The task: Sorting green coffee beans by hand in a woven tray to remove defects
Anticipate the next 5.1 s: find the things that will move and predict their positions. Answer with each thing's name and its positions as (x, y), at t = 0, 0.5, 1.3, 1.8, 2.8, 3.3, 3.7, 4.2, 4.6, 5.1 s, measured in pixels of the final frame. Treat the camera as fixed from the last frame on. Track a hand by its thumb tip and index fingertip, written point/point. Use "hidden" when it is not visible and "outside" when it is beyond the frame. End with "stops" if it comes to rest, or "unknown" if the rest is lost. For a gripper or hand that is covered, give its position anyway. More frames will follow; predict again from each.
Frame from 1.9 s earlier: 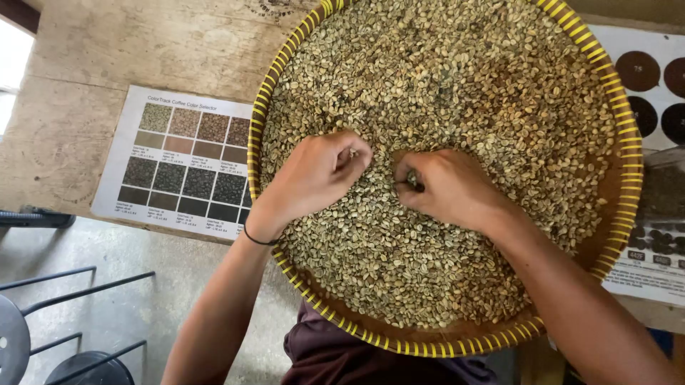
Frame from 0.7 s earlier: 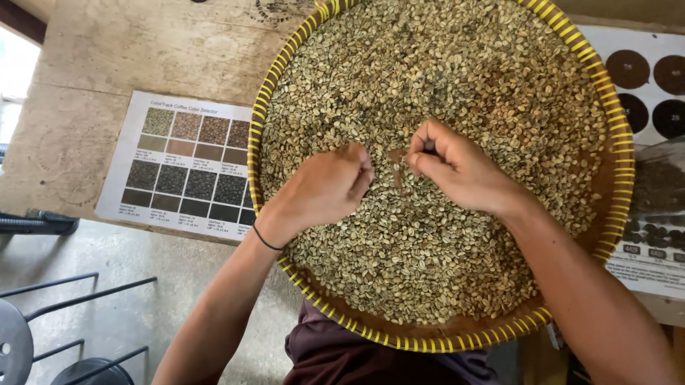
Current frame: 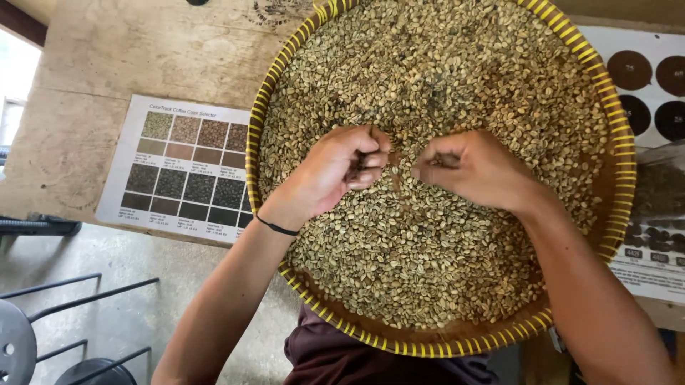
handful of dark defective coffee beans: (355, 164) hidden hidden hidden hidden (389, 165) (386, 152) hidden hidden hidden
left hand: (378, 145)/(386, 147) (423, 136)/(427, 145) (418, 190)/(425, 183) (418, 189)/(424, 183) (406, 140)/(415, 145) (415, 145)/(421, 143) (401, 137)/(415, 137) (436, 170)/(440, 169) (431, 170)/(432, 172) (410, 131)/(418, 145)
right hand: (423, 176)/(427, 188) (431, 186)/(427, 175) (448, 188)/(442, 179) (451, 167)/(446, 162) (440, 178)/(435, 166) (444, 181)/(440, 175) (471, 147)/(455, 145) (463, 169)/(452, 167) (458, 175)/(452, 164) (452, 174)/(447, 168)

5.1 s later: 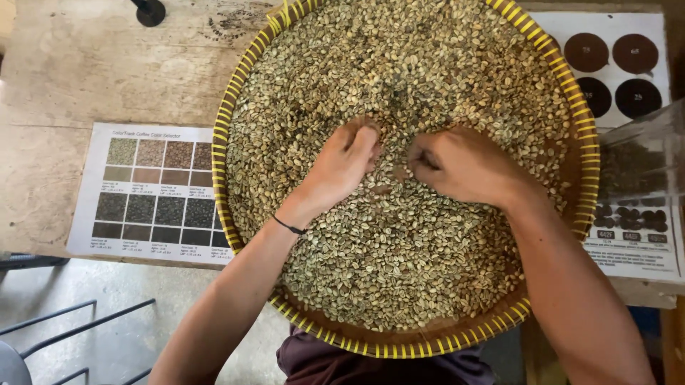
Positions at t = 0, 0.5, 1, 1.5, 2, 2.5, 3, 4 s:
left hand: (370, 134)/(382, 147) (398, 175)/(398, 173) (390, 180)/(394, 174) (384, 179)/(387, 177) (350, 118)/(361, 136) (352, 110)/(361, 130) (439, 124)/(468, 98) (302, 218)/(270, 174)
right hand: (417, 172)/(413, 166) (439, 148)/(419, 161) (414, 173)/(409, 171) (411, 171)/(407, 163) (408, 172)/(404, 167) (432, 119)/(419, 118) (429, 127)/(408, 129) (503, 85)/(516, 119)

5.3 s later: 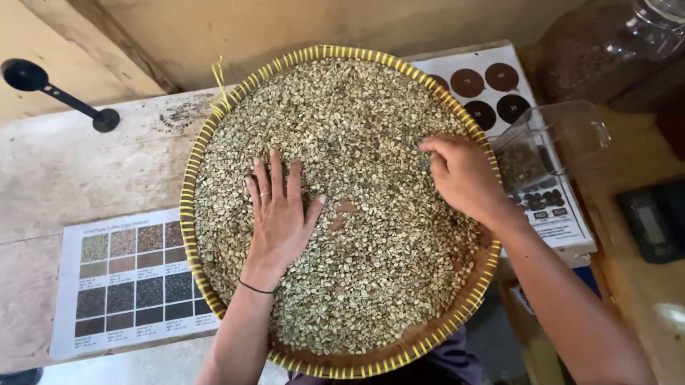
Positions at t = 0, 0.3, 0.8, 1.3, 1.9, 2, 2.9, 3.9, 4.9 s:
left hand: (325, 195)/(298, 162) (316, 196)/(293, 162) (291, 180)/(284, 155) (304, 187)/(290, 161) (295, 184)/(288, 156) (297, 184)/(288, 155) (305, 174)/(336, 153) (385, 229)/(395, 197) (336, 163)/(335, 166)
right hand: (434, 159)/(415, 148) (346, 216)/(364, 163) (291, 272)/(283, 234) (394, 165)/(371, 168) (305, 222)/(308, 178) (293, 252)/(304, 203) (391, 162)/(379, 160) (374, 133)/(370, 127) (364, 153)/(360, 151)

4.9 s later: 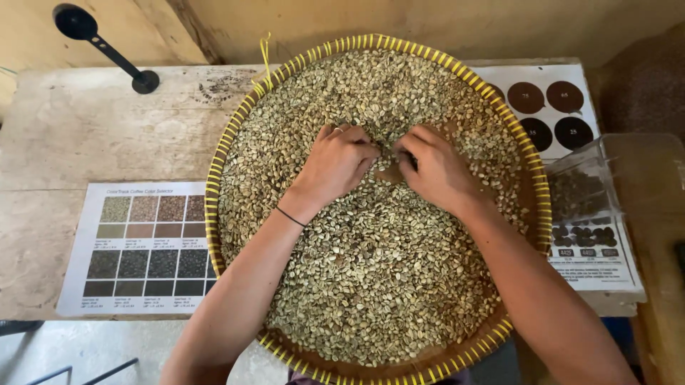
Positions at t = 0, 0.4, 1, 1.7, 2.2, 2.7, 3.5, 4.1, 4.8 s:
left hand: (371, 165)/(369, 167) (353, 141)/(354, 136) (351, 137)/(363, 137) (370, 171)/(373, 165) (364, 160)/(366, 161) (350, 129)/(358, 128) (337, 133)/(352, 139) (368, 153)/(372, 153) (357, 135)/(360, 140)
right hand: (402, 158)/(398, 155) (386, 164)/(387, 160) (412, 144)/(400, 137) (398, 161)/(390, 157) (422, 161)/(416, 157) (418, 174)/(415, 170) (411, 157)/(405, 152) (403, 154)/(403, 145) (387, 148)/(382, 140)

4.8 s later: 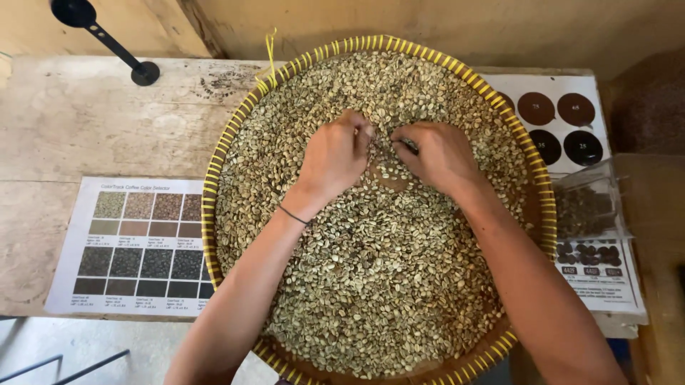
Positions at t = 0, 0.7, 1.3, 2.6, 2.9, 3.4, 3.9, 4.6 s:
left hand: (368, 136)/(370, 142) (349, 134)/(362, 136) (368, 154)/(374, 154) (348, 120)/(354, 135) (346, 129)/(355, 137) (346, 141)/(350, 144) (366, 171)/(369, 171) (365, 179)/(367, 170)
right hand: (397, 151)/(392, 143) (404, 145)/(393, 141) (410, 144)/(409, 143) (390, 166)/(384, 161) (396, 160)/(393, 156) (406, 144)/(404, 140) (401, 142)/(383, 117) (406, 151)/(407, 157)

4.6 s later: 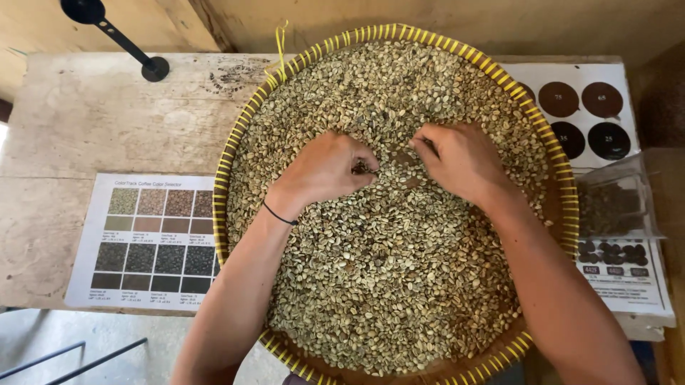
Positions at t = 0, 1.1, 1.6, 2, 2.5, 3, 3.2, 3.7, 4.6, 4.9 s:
left hand: (373, 176)/(375, 167) (385, 162)/(387, 159) (376, 160)/(377, 157) (389, 164)/(394, 160) (372, 128)/(378, 138) (377, 121)/(390, 139) (393, 146)/(390, 160) (391, 164)/(393, 164) (396, 170)/(401, 168) (393, 170)/(395, 170)
right hand: (416, 147)/(416, 153) (424, 145)/(406, 154) (405, 157)/(401, 152) (428, 124)/(420, 134) (451, 119)/(441, 122) (433, 163)/(428, 158) (432, 166)/(426, 163) (422, 179)/(425, 171) (427, 162)/(422, 163) (411, 168)/(419, 169)

